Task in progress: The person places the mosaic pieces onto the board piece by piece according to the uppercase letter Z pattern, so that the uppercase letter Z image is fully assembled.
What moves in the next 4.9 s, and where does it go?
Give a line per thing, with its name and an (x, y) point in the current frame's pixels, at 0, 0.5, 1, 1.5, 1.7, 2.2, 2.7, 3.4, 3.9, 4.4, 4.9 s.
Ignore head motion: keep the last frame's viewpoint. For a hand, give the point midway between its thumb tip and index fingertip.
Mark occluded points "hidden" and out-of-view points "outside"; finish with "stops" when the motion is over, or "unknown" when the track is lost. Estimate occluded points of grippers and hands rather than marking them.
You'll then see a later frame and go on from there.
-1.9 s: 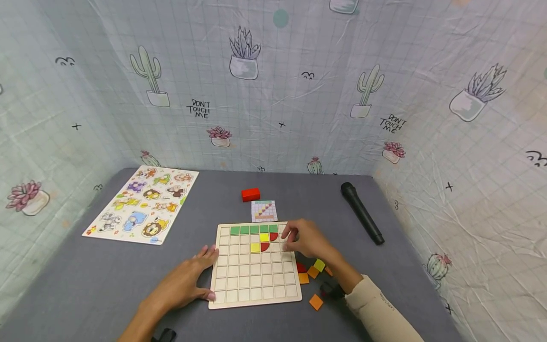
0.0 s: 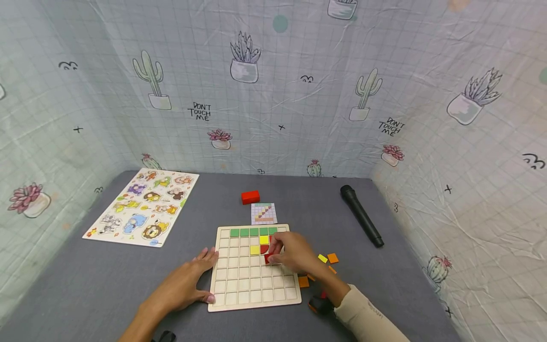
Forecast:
red quarter-circle tile: (268, 258) (254, 259) stops
yellow square tile: (323, 258) (323, 258) (323, 258) (323, 258) (323, 258) (322, 258) (322, 258) (298, 254) (264, 252) (247, 257) (244, 260)
right hand: (268, 259) (255, 259) (251, 259) (255, 262) (261, 261) (297, 258) (319, 261) (297, 255) (264, 253) (248, 256) (244, 260)

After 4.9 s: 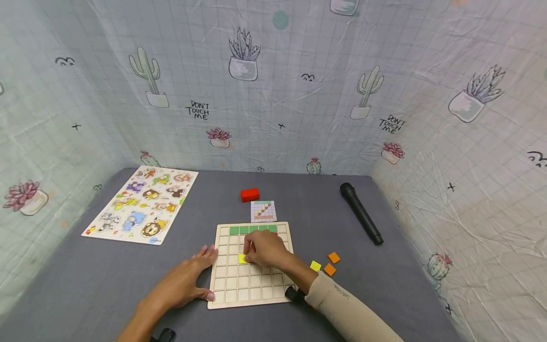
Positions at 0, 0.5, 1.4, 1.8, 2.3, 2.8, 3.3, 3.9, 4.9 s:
orange square tile: (334, 257) (334, 257) (334, 257) (334, 257) (334, 257) (332, 257) (324, 261) (324, 266) (325, 266)
right hand: (243, 259) (263, 250) (315, 254) (324, 255) (333, 258) (328, 260) (316, 263) (317, 264) (325, 268)

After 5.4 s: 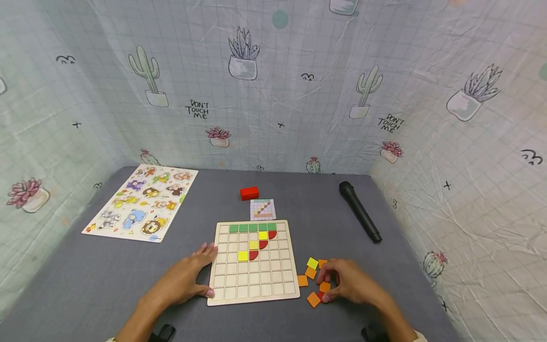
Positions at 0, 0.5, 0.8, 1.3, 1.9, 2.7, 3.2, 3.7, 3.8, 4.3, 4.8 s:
red quarter-circle tile: (320, 294) (320, 295) (320, 294) (320, 294) (319, 292) (281, 266) (251, 267) (242, 267) stops
right hand: (319, 293) (319, 292) (323, 291) (329, 285) (317, 296) (279, 266) (250, 265) (241, 266) (241, 266) (242, 268) (263, 261)

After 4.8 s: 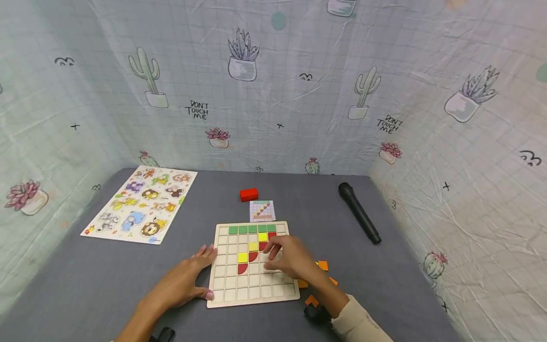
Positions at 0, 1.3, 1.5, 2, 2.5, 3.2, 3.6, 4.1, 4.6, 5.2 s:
yellow square tile: hidden (310, 264) (310, 263) (309, 264) (286, 259) (243, 262) (232, 269) stops
right hand: (263, 263) (305, 267) (305, 266) (305, 266) (285, 259) (243, 264) (232, 268) (236, 268) (269, 263) (301, 276)

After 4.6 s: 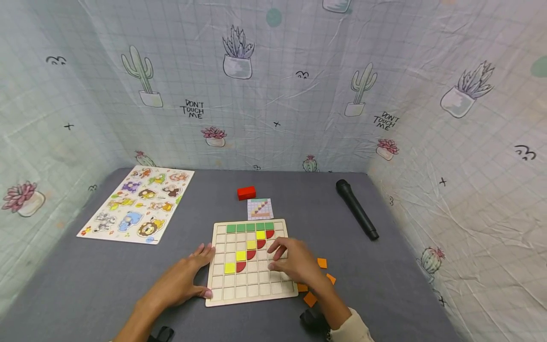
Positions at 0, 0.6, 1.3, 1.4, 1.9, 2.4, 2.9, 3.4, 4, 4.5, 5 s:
orange square tile: (305, 274) (305, 274) (304, 273) (302, 270) (269, 272) (236, 278) (229, 281) stops
right hand: (266, 262) (299, 274) (300, 272) (298, 271) (268, 270) (236, 277) (228, 280) (237, 277) (286, 277) (298, 284) (299, 284)

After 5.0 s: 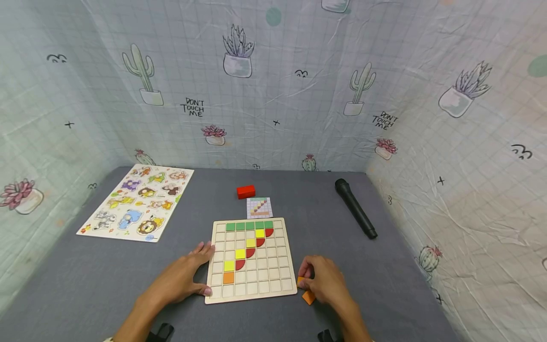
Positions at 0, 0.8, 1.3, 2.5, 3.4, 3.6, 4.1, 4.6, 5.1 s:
orange square tile: (302, 281) (254, 274) (238, 277) stops
orange square tile: (309, 297) (309, 297) (309, 297) (309, 297) (302, 291) (291, 283) (260, 274) (250, 276) (252, 276)
right hand: (298, 282) (254, 274) (240, 275) (297, 291) (297, 294) (289, 285) (257, 273) (249, 279) (274, 269)

